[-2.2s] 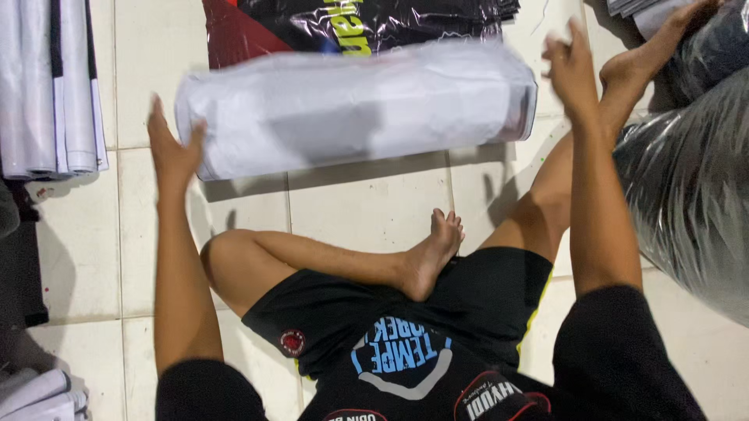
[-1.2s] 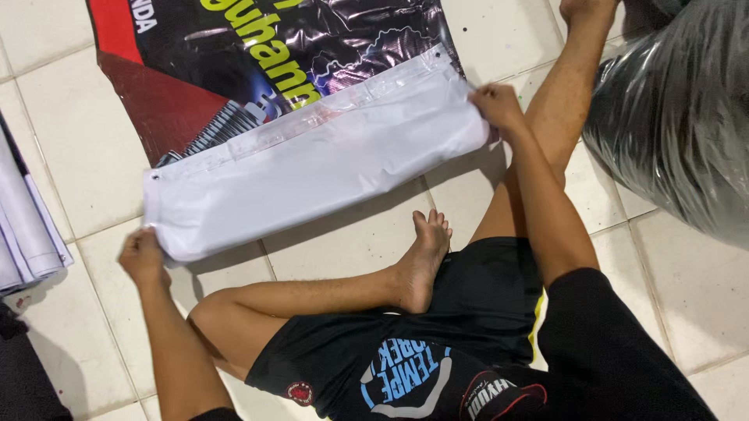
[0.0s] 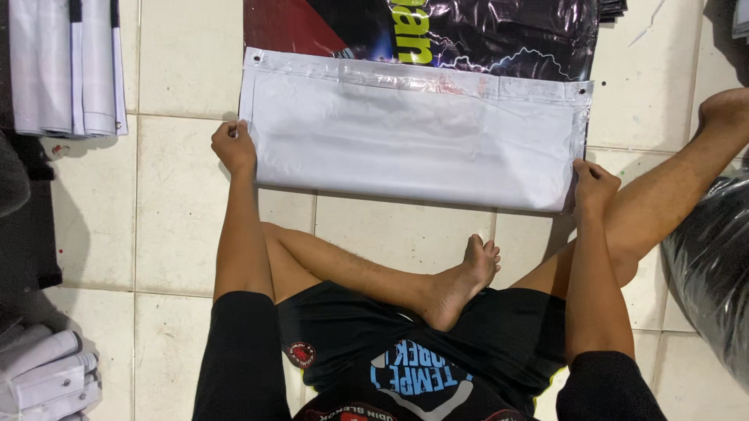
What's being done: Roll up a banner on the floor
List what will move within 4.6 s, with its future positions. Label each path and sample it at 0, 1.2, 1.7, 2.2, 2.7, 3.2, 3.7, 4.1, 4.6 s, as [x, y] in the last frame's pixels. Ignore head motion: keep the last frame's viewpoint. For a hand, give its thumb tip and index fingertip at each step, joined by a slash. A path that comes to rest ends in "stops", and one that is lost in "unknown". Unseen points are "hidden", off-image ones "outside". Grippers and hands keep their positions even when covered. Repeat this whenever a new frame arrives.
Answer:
printed vinyl banner with white back: [417, 103] [412, 108] [408, 104] [399, 100] [398, 101] [414, 115] [417, 109] [414, 104] [407, 108]
left hand: [241, 121]/[245, 127] [233, 140]/[229, 145] [237, 144]/[232, 146] [229, 150]/[225, 165] [232, 148]/[219, 164] [242, 160]/[217, 153] [231, 140]/[231, 144] [239, 140]/[231, 143] [233, 157]/[234, 156]
right hand: [577, 160]/[576, 159] [570, 157]/[573, 154] [572, 157]/[573, 154] [562, 182]/[566, 184] [558, 181]/[562, 185] [440, 161]/[451, 140] [575, 177]/[580, 183] [569, 176]/[575, 180] [572, 190]/[575, 188]

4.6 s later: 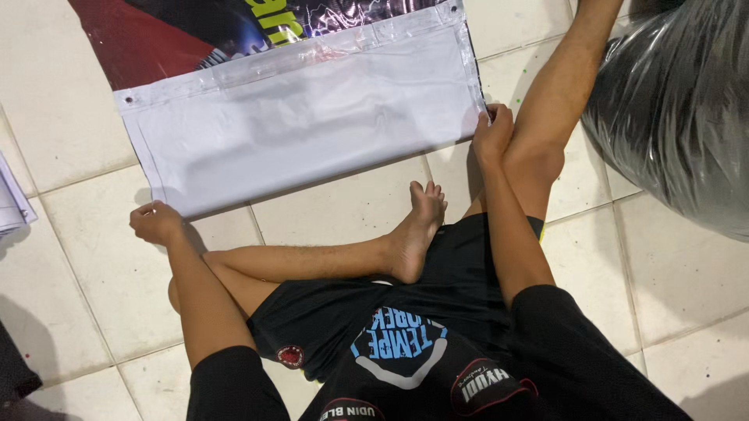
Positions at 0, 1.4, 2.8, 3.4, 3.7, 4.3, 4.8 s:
printed vinyl banner with white back: [298, 94] [291, 94] [297, 98] [287, 70] [286, 58] [284, 52] [288, 67]
left hand: [153, 207]/[153, 206] [441, 156]/[432, 128] [202, 214]/[170, 189] [203, 214]/[173, 192] [211, 215]/[179, 192] [218, 196]/[174, 189] [212, 202]/[175, 188]
right hand: [486, 112]/[488, 109] [439, 137]/[455, 110] [438, 134]/[452, 106] [314, 173]/[309, 144] [356, 165]/[349, 140] [316, 172]/[308, 145] [434, 129]/[440, 101]

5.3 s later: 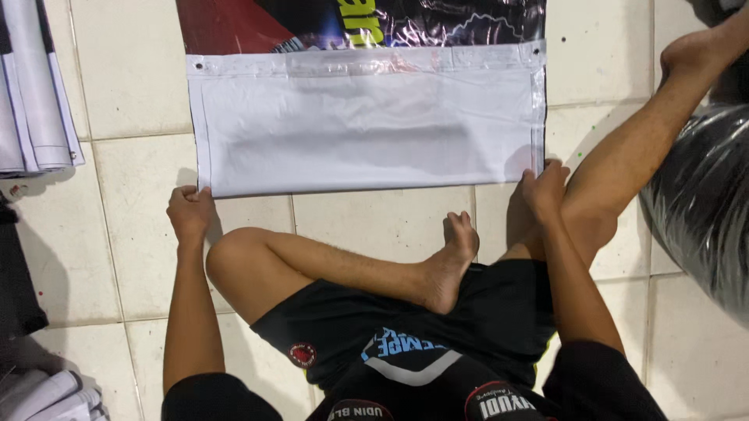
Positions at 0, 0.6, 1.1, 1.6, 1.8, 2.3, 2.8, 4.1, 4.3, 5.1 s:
printed vinyl banner with white back: [367, 94] [366, 100] [368, 105] [377, 105] [375, 106] [372, 103] [368, 107] [360, 126] [357, 128] [359, 136]
left hand: [207, 189]/[194, 190] [199, 189]/[184, 183] [216, 201]/[214, 192] [192, 182]/[193, 177] [197, 174]/[193, 179] [181, 204]/[199, 183] [202, 203]/[209, 203] [213, 206]/[220, 200] [214, 206]/[220, 200] [218, 201]/[219, 199]
right hand: [526, 172]/[546, 162] [550, 155]/[560, 148] [546, 160]/[548, 155] [245, 177]/[236, 154] [303, 160]/[299, 150] [542, 169]/[532, 148] [547, 177]/[543, 175] [546, 175]/[540, 174] [555, 176]/[541, 174] [556, 179]/[545, 172]

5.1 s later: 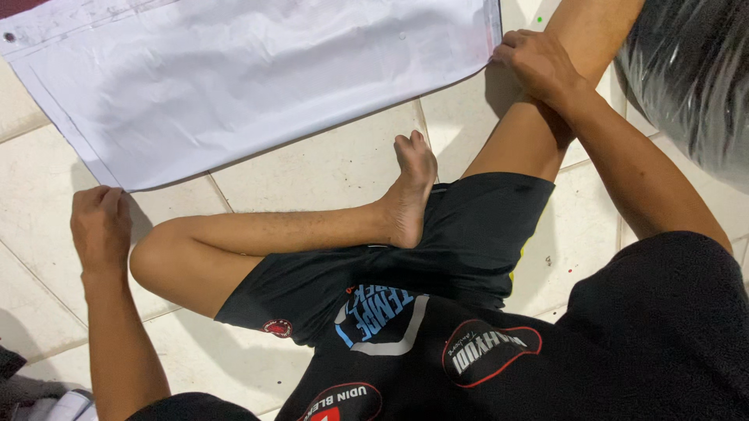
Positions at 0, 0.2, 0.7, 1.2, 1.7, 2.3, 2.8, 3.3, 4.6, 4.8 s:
printed vinyl banner with white back: [252, 68] [257, 68] [260, 78] [286, 91] [264, 86] [266, 80] [270, 71] [271, 83] [268, 81] [262, 81]
left hand: [116, 195]/[117, 192] [118, 197]/[120, 194] [114, 201]/[123, 196] [118, 193]/[121, 197] [115, 189]/[116, 184] [117, 189]/[120, 197] [113, 184]/[90, 167] [122, 182]/[121, 183] [127, 202]/[128, 196] [125, 210]/[132, 197]
right hand: [511, 62]/[497, 55] [511, 57]/[502, 56] [507, 56]/[495, 54] [503, 58]/[501, 51] [494, 56]/[503, 54] [503, 55]/[493, 51] [504, 41]/[511, 15] [498, 47]/[496, 43] [500, 63]/[492, 54] [508, 62]/[493, 55]

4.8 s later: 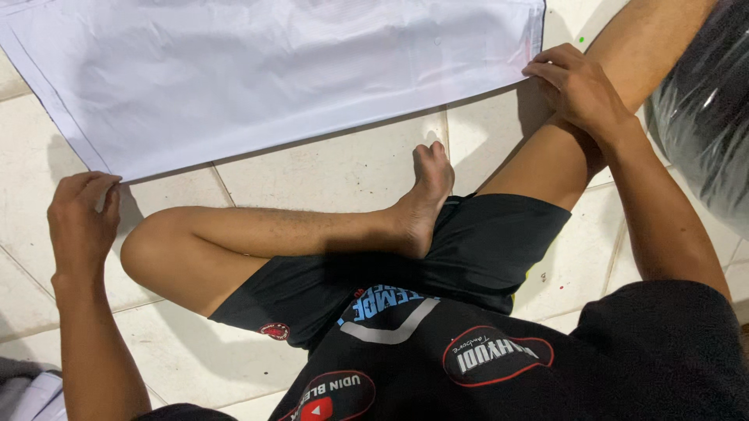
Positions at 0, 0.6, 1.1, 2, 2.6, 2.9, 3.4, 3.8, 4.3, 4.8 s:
printed vinyl banner with white back: [275, 68] [279, 69] [272, 65] [267, 63] [274, 64] [277, 70] [288, 70] [291, 76] [290, 63] [280, 65]
left hand: [108, 191]/[116, 178] [107, 190]/[118, 179] [109, 184]/[117, 177] [112, 184]/[114, 180] [109, 182]/[115, 179] [99, 194]/[111, 175] [97, 171]/[104, 169] [107, 169]/[110, 174] [98, 161]/[93, 160] [97, 165]/[101, 164]
right hand: [540, 79]/[525, 69] [534, 74]/[528, 72] [545, 77]/[527, 69] [529, 72]/[531, 70] [535, 77]/[530, 74] [539, 68]/[530, 64] [528, 54]/[538, 56] [533, 69]/[528, 63] [529, 45]/[556, 16] [536, 59]/[529, 43]

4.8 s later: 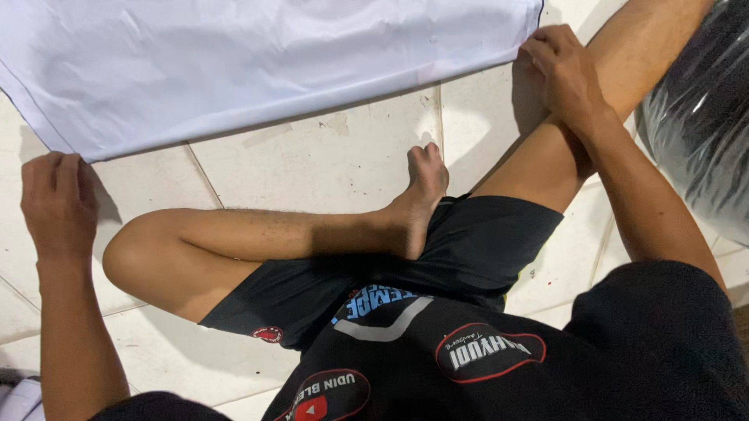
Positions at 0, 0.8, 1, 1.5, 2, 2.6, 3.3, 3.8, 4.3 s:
printed vinyl banner with white back: [269, 58] [264, 52] [264, 51] [262, 49] [259, 29] [249, 8] outside [246, 5] [262, 13]
left hand: [73, 162]/[76, 161] [53, 154]/[60, 151] [80, 151]/[73, 152] [69, 150]/[65, 147] [55, 140]/[57, 133] [49, 121]/[43, 131] [34, 115]/[19, 105] [37, 130]/[42, 148] [74, 115]/[63, 110]
right hand: [531, 57]/[526, 40] [534, 31]/[532, 24] [531, 28]/[531, 27] [529, 7]/[532, 19] outside outside outside [517, 1]/[523, 15] [503, 19]/[517, 4]

